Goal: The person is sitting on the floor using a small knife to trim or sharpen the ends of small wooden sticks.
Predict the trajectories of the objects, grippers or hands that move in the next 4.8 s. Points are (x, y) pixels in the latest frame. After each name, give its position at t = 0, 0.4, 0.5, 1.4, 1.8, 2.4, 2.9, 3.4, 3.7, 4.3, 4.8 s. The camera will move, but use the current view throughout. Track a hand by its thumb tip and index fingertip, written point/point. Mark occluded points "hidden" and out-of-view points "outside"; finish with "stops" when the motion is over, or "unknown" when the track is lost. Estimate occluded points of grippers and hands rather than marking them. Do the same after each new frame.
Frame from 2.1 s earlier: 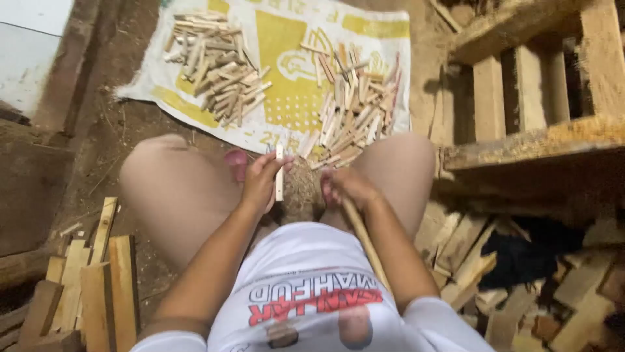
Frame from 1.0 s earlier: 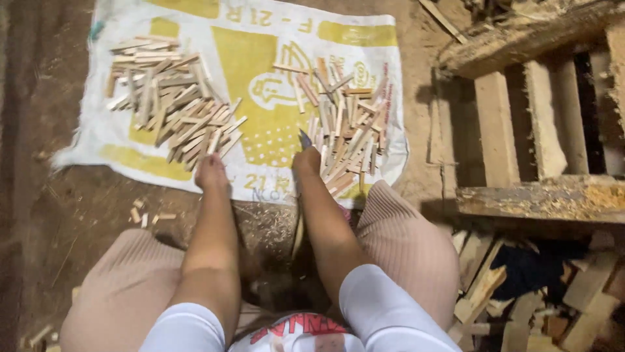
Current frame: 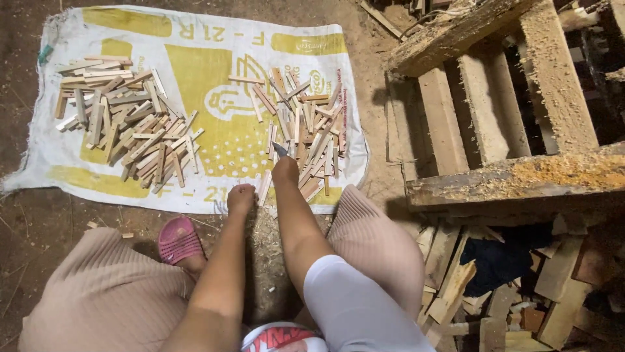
long-handled carving knife: (281, 178) (268, 212) (253, 211) outside outside outside (381, 341) outside outside outside outside
small wooden stick: hidden hidden (243, 187) (278, 317) (300, 306) (303, 312) (306, 306) (301, 290) (303, 297) (303, 306) (305, 295)
left hand: (257, 189)/(253, 188) (240, 185)/(238, 185) (237, 182)/(237, 183) (290, 326)/(278, 304) (303, 311)/(297, 301) (305, 319)/(308, 309) (315, 313)/(314, 300) (303, 293)/(301, 285) (302, 298)/(299, 295) (293, 300)/(308, 288) (301, 298)/(307, 296)
right hand: (278, 162)/(280, 163) (265, 168)/(271, 163) (253, 168)/(258, 164) (351, 320)/(319, 290) (319, 322)/(311, 289) (317, 318)/(310, 295) (357, 276)/(349, 255) (320, 318)/(311, 289) (319, 314)/(309, 291) (336, 295)/(326, 271) (320, 314)/(311, 284)

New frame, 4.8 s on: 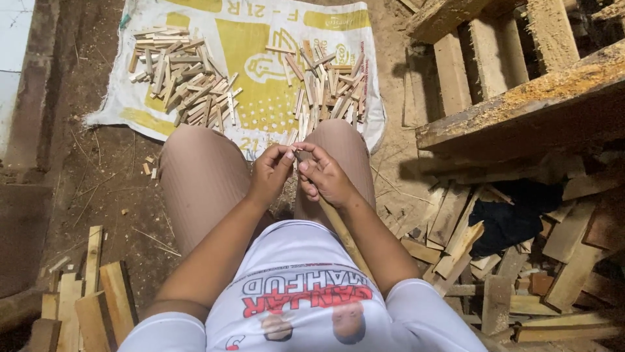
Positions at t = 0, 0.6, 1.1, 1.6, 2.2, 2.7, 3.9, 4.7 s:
long-handled carving knife: (333, 216) (344, 204) (335, 212) (334, 213) (338, 207) (345, 210) (339, 212) (337, 213)
small wooden stick: (294, 154) (288, 149) (294, 153) (296, 153) (269, 153) (282, 156) (301, 151) (299, 152)
left hand: (291, 154)/(296, 157) (281, 149)/(294, 165) (290, 149)/(299, 160) (292, 151)/(298, 161) (263, 142)/(280, 166) (252, 134)/(275, 136) (302, 155)/(306, 146) (296, 150)/(298, 148)
right hand: (303, 163)/(298, 144) (321, 150)/(315, 133) (307, 159)/(301, 141) (304, 163)/(299, 143) (313, 151)/(307, 136) (314, 159)/(318, 146) (310, 160)/(307, 143) (309, 161)/(305, 144)

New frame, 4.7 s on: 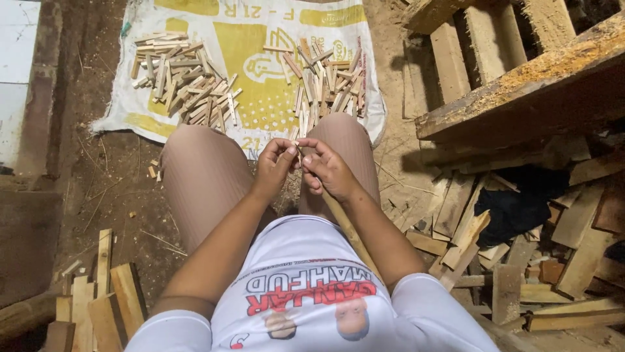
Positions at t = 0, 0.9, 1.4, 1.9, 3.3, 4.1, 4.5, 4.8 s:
small wooden stick: (296, 150) (294, 153) (291, 150) (293, 149) (293, 149) (282, 154) (289, 154) (292, 154)
left hand: (293, 148)/(295, 146) (293, 150)/(293, 152) (281, 140)/(296, 150) (288, 146)/(296, 151) (289, 143)/(298, 152) (273, 141)/(290, 138) (284, 145)/(294, 163) (285, 149)/(296, 162)

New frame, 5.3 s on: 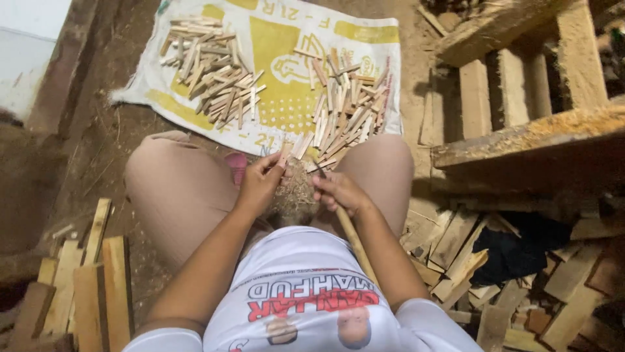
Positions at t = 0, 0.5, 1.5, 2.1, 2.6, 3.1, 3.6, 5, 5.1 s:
long-handled carving knife: (345, 220) (299, 171) (290, 125) (297, 144) (301, 132) (339, 252) (332, 253) (333, 243) (330, 242)
small wooden stick: (283, 156) (256, 137) (232, 119) (241, 115) stops
small wooden stick: hidden hidden hidden hidden (258, 75) (277, 180) (288, 185) (288, 181) (289, 179)
left hand: (282, 168)/(282, 159) (256, 142)/(253, 136) (228, 125)/(233, 130) (233, 119)/(233, 122) (256, 71)/(249, 63) (283, 186)/(277, 177) (287, 192)/(287, 184) (287, 178)/(287, 176) (289, 180)/(288, 177)
right hand: (314, 178)/(315, 185) (263, 122)/(272, 124) (276, 103)/(289, 104) (289, 107)/(295, 108) (268, 98)/(276, 98) (325, 196)/(312, 178) (300, 198)/(296, 178) (311, 187)/(306, 170) (305, 189)/(301, 171)

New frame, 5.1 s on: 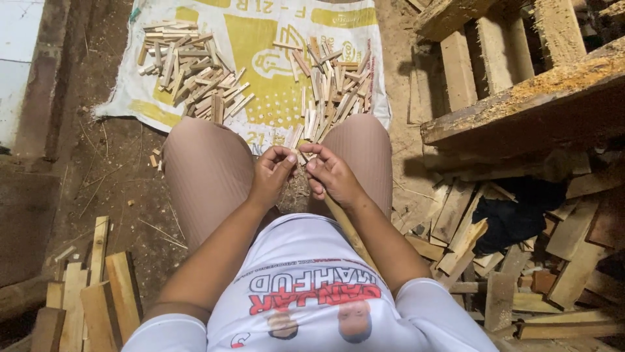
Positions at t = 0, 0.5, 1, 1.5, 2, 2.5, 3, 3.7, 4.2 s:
left hand: (294, 157)/(293, 155) (295, 158)/(293, 160) (296, 160)/(293, 162) (286, 154)/(298, 154) (293, 159)/(297, 159) (292, 158)/(295, 160) (294, 161)/(296, 160) (288, 154)/(301, 157) (295, 158)/(303, 165)

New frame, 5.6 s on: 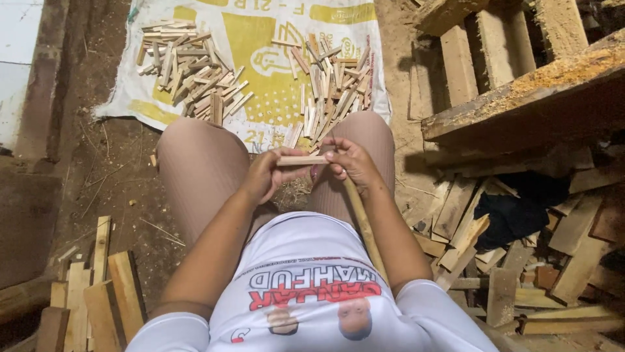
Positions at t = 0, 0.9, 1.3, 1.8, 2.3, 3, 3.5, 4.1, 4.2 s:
long-handled carving knife: (357, 208) (342, 215) (345, 214) (346, 216) (344, 215) (350, 210) (342, 215) (349, 209) (347, 213)
left hand: (280, 154)/(296, 154) (303, 164)/(302, 154) (302, 162)/(301, 154) (305, 166)/(301, 156) (306, 164)/(304, 154) (299, 154)/(302, 152) (297, 156)/(296, 157) (295, 155)/(298, 157) (288, 149)/(302, 153)
right hand: (328, 154)/(327, 140) (308, 165)/(306, 149) (311, 164)/(306, 148) (315, 164)/(307, 151) (313, 164)/(309, 149) (324, 157)/(320, 141) (309, 165)/(305, 147) (320, 158)/(314, 144) (321, 160)/(316, 145)

